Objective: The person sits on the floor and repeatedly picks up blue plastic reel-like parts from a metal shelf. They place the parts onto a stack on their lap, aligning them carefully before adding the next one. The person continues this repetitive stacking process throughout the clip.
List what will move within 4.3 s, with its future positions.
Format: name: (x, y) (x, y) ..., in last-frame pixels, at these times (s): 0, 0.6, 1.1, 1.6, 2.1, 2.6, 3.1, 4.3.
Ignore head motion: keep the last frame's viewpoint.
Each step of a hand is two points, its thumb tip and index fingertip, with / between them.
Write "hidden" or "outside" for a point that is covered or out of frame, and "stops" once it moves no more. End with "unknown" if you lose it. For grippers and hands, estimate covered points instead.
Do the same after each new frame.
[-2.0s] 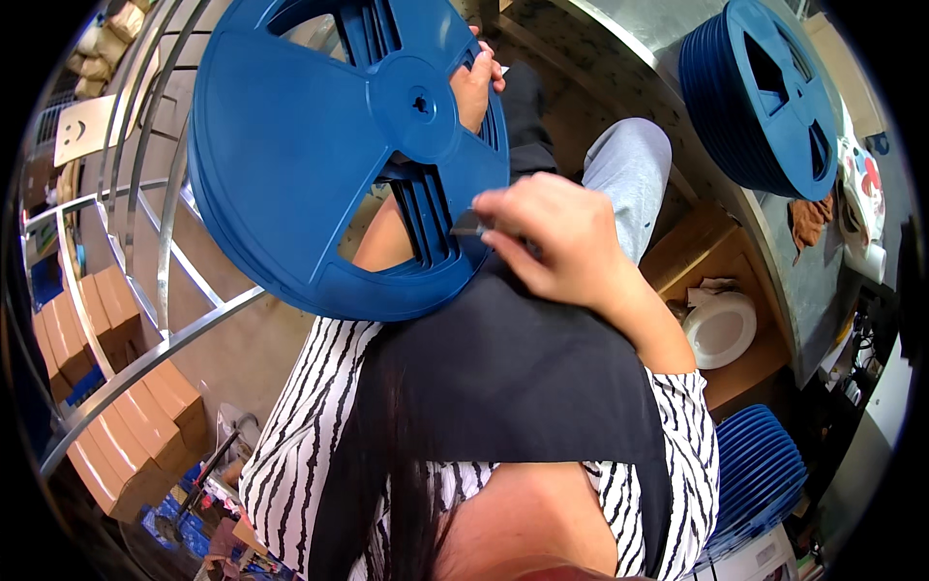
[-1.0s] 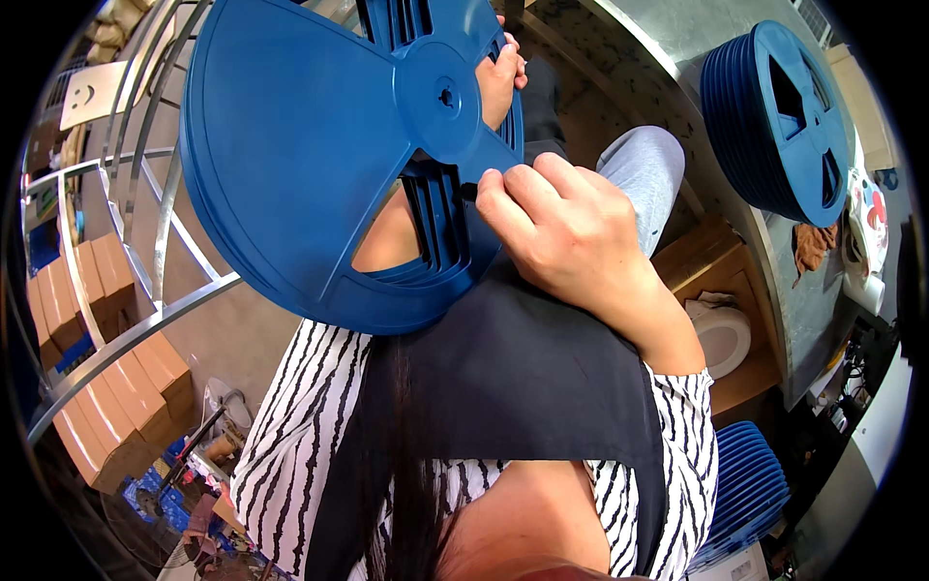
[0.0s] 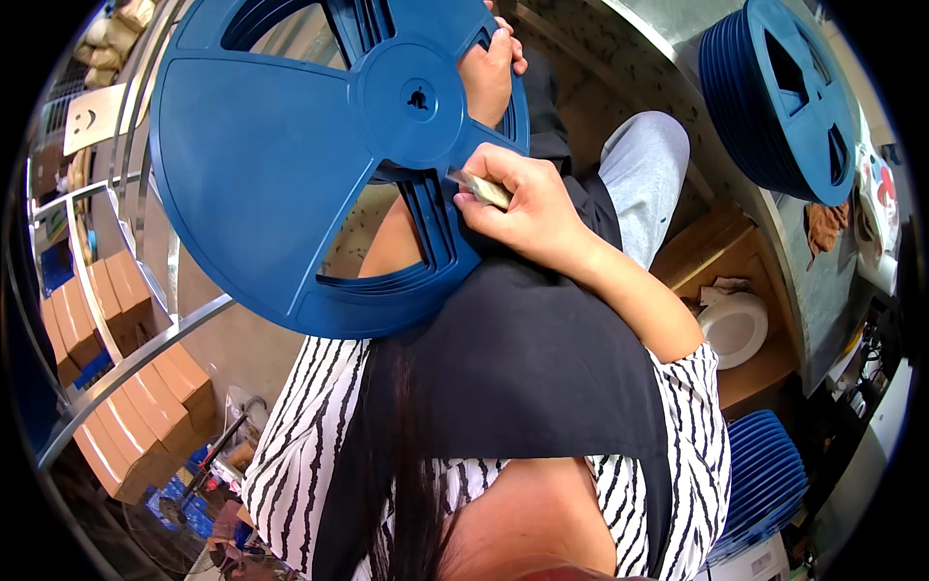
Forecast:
small trimming knife: (483, 189) (473, 190) (646, 149) (592, 70) (618, 89) (608, 112) (618, 91) hidden
stack of blue plastic reels: (386, 116) (382, 113) (369, 112) (362, 120) (464, 83) (493, 112) (505, 88) (115, 18)
left hand: (503, 29)/(503, 20) (508, 34)/(491, 8) (496, 36)/(480, 11) (534, 35)/outside (384, 89)/(355, 80) (357, 118)/(385, 97) (375, 109)/(433, 86) unknown
right hand: (459, 204)/(473, 194) (454, 203)/(467, 193) (616, 116)/(591, 105) (556, 58)/(531, 34) (598, 77)/(587, 51) (592, 105)/(587, 91) (599, 76)/(579, 59) (612, 117)/(602, 112)

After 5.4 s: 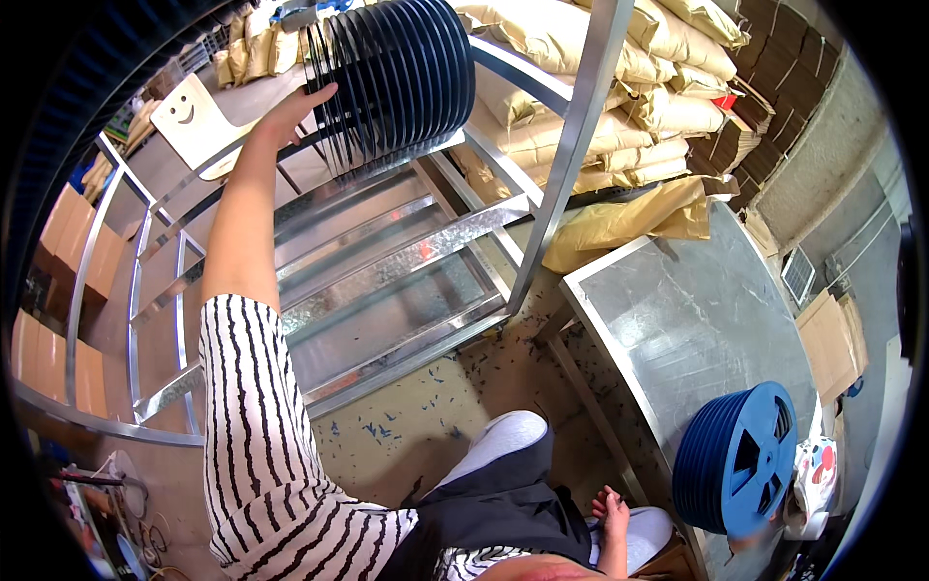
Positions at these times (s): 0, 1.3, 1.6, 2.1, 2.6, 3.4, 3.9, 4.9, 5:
stack of blue plastic reels: (337, 96) (333, 88) (336, 90) (337, 89) (359, 91) (359, 91) (359, 91) hidden hidden
blue plastic reel: hidden hidden hidden (318, 95) (319, 96) (257, 177) (518, 451) (773, 233) (755, 225)
left hand: (326, 81)/(310, 88) (317, 92)/(333, 93) (317, 97)/(322, 97) (303, 85)/(328, 87) (335, 70)/(313, 61) (182, 168)/(197, 162) (291, 453)/(344, 449) (684, 214)/(689, 200) (691, 188)/(694, 178)
right hand: (610, 493)/(607, 487) (614, 502)/(609, 500) (614, 497)/(608, 494) (613, 493)/(608, 489) (612, 490)/(606, 485) (616, 497)/(609, 493) (630, 488)/(597, 451) (791, 281)/(793, 282) (773, 269)/(774, 271)

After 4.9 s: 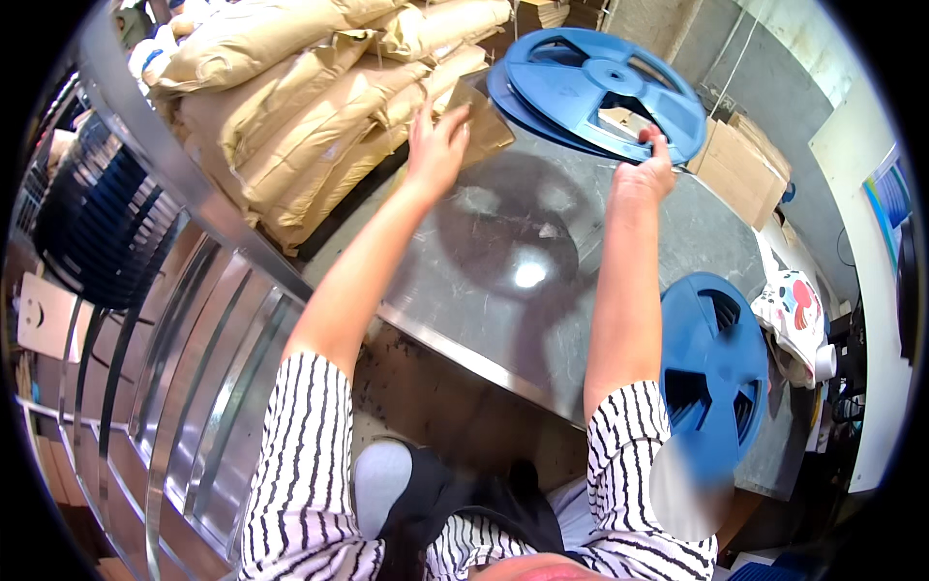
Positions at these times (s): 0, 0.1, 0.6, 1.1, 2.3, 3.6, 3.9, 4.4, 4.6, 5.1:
small trimming knife: hidden hidden hidden hidden hidden (761, 397) (762, 388) (778, 424) (775, 450) (600, 504)
blue plastic reel: (602, 87) (575, 90) (549, 108) (489, 93) (429, 134) hidden hidden hidden hidden hidden
open brown paper sack: (473, 128) (473, 128) (459, 131) (420, 144) (391, 188) (420, 197) (420, 197) (420, 197) (420, 197) hidden
stack of blue plastic reels: (708, 378) (708, 378) (708, 378) (708, 378) (708, 378) (688, 354) (683, 353) (689, 386) (684, 404) (439, 497)
blue plastic reel: hidden hidden hidden hidden hidden (707, 340) (700, 335) (700, 374) (689, 400) (433, 516)
left hand: (465, 131)/(463, 110) (466, 93)/(465, 80) (442, 101)/(435, 82) (384, 125)/(396, 93) (331, 157)/(330, 130) (642, 334)/(617, 279) (641, 333)/(622, 322) (618, 377)/(617, 336) (603, 399)/(600, 346) (357, 521)/(350, 500)
right hand: (656, 134)/(661, 133) (625, 130)/(629, 131) (601, 114)/(611, 116) (545, 70)/(564, 75) (380, 168)/(424, 153) (757, 389)/(755, 373) (760, 382)/(745, 373) (781, 420)/(770, 391) (778, 447)/(773, 415) (595, 502)/(582, 465)

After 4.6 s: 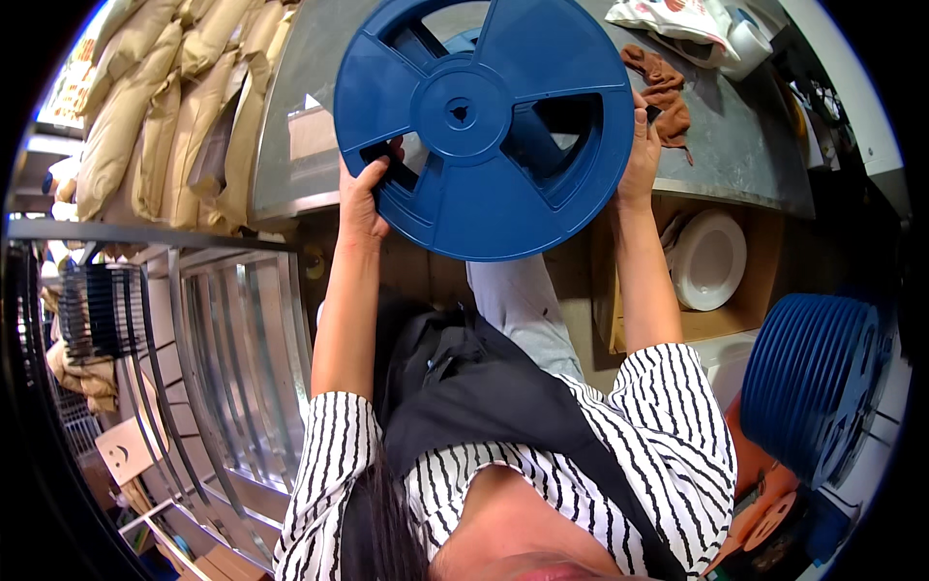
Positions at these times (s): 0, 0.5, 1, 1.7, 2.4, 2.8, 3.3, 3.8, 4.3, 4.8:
small trimming knife: (650, 115) (456, 244) (441, 231) (425, 277) (430, 283) (435, 282) (424, 288) (468, 250) (452, 259) (457, 260)
stack of blue plastic reels: (476, 119) (351, 311) (354, 325) (379, 316) (385, 314) (383, 314) (383, 314) (374, 305) (372, 299) (379, 293)
blue plastic reel: (462, 112) (346, 321) (351, 325) (380, 314) (385, 312) (383, 313) (382, 312) (364, 301) (349, 302) (349, 296)
left hand: (387, 158)/(372, 127) (322, 364)/(313, 351) (335, 387)/(314, 386) (354, 377)/(332, 375) (357, 376)/(332, 375) (356, 376)/(333, 375) (356, 374)/(333, 374) (347, 360)/(329, 357) (343, 350)/(327, 346) (343, 344)/(329, 343)
right hand: (642, 107)/(619, 82) (439, 241)/(417, 217) (420, 231)/(415, 207) (424, 276)/(426, 267) (427, 277)/(427, 272) (429, 274)/(429, 268) (420, 282)/(421, 278) (447, 263)/(451, 244) (429, 265)/(427, 235) (432, 260)/(430, 231)

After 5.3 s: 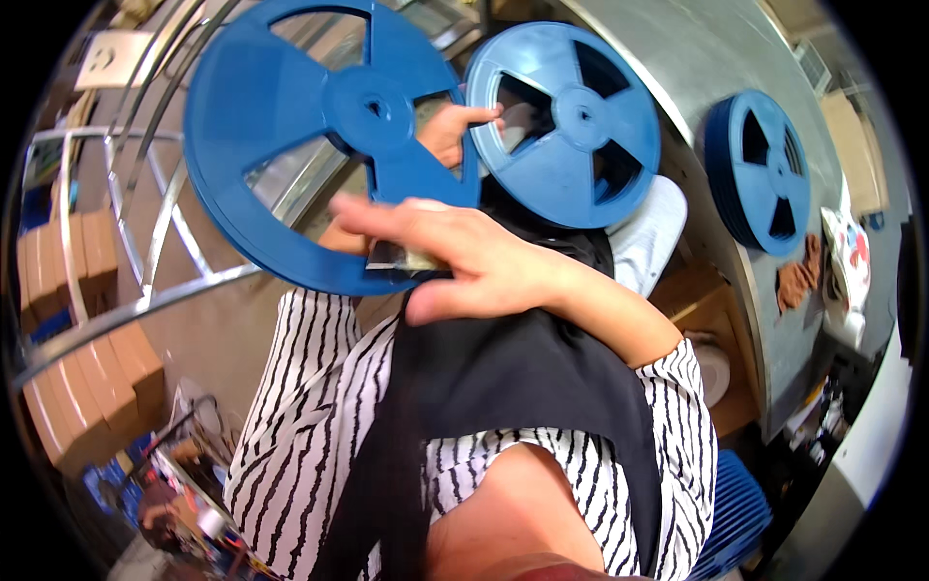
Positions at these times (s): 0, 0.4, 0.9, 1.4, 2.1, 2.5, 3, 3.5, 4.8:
small trimming knife: (406, 259) (420, 225) (434, 220) (447, 215) (443, 217) (453, 216) (436, 218) (629, 180) (618, 175)
stack of blue plastic reels: (569, 125) (582, 134) (583, 134) (583, 134) (587, 134) (585, 135) (581, 136) (547, 144) (543, 141)
blue plastic reel: (363, 116) (401, 153) (417, 157) (411, 147) (410, 144) (411, 147) (377, 157) (323, 201) (312, 194)
blue plastic reel: (579, 116) (595, 132) (596, 134) (595, 131) (597, 131) (596, 129) (596, 131) (553, 141) (551, 138)
left hand: (496, 109)/(499, 105) (531, 117)/(526, 109) (532, 118)/(530, 114) (530, 113)/(529, 108) (533, 110)/(534, 110) (530, 112)/(530, 112) (520, 115)/(520, 114) (456, 149)/(456, 124) (452, 144)/(448, 121)
right hand: (407, 315)/(348, 207) (461, 228)/(435, 214) (449, 261)/(429, 243) (439, 238)/(444, 200) (422, 230)/(436, 214) (427, 234)/(444, 222) (432, 232)/(437, 211) (614, 176)/(622, 177) (603, 171)/(606, 175)

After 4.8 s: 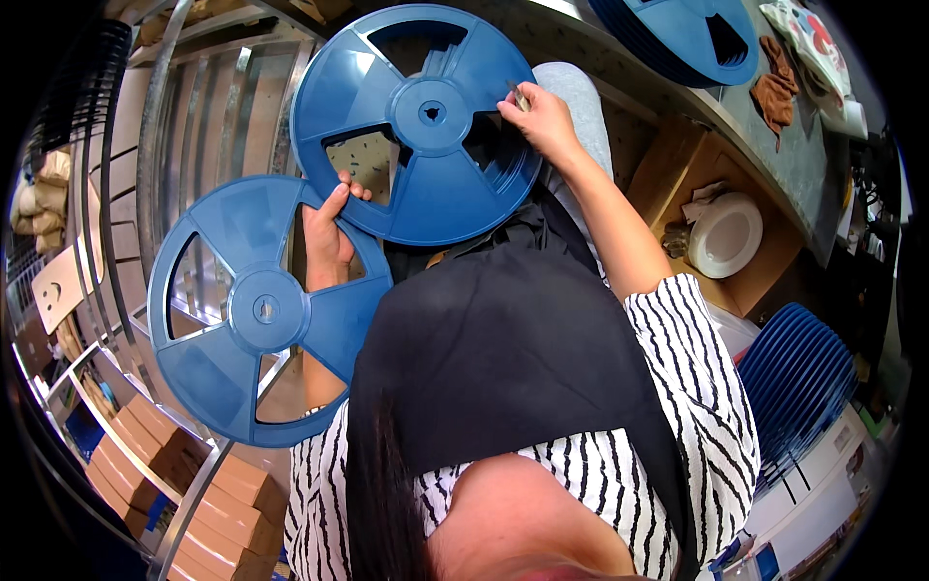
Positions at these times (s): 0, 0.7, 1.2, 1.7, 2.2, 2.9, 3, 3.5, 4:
small trimming knife: (520, 99) (591, 94) (373, 439) (349, 317) (365, 302) (387, 282) (387, 286) (385, 279) (487, 133)
stack of blue plastic reels: (424, 122) (416, 127) (428, 100) (440, 111) (440, 109) (449, 109) (449, 110) (444, 118) (436, 117)
blue plastic reel: (269, 309) (291, 304) (270, 267) (316, 243) (341, 233) (339, 232) (338, 231) (334, 242) (303, 277)
blue plastic reel: (430, 113) (415, 96) (196, 399) (305, 223) (327, 212) (327, 211) (327, 210) (323, 221) (297, 267)
left hand: (346, 187)/(331, 167) (349, 182)/(345, 174) (342, 146)/(350, 139) (388, 135)/(390, 134) (395, 138)/(394, 130) (391, 135)/(391, 126) (393, 132)/(393, 123) (390, 135)/(387, 137) (370, 165)/(370, 153)
right hand: (502, 106)/(510, 105) (552, 90)/(564, 51) (365, 465)/(248, 387) (373, 301)/(347, 304) (378, 324)/(371, 322) (376, 309)/(372, 285) (377, 311)/(375, 290) (378, 307)/(378, 292) (456, 164)/(467, 154)

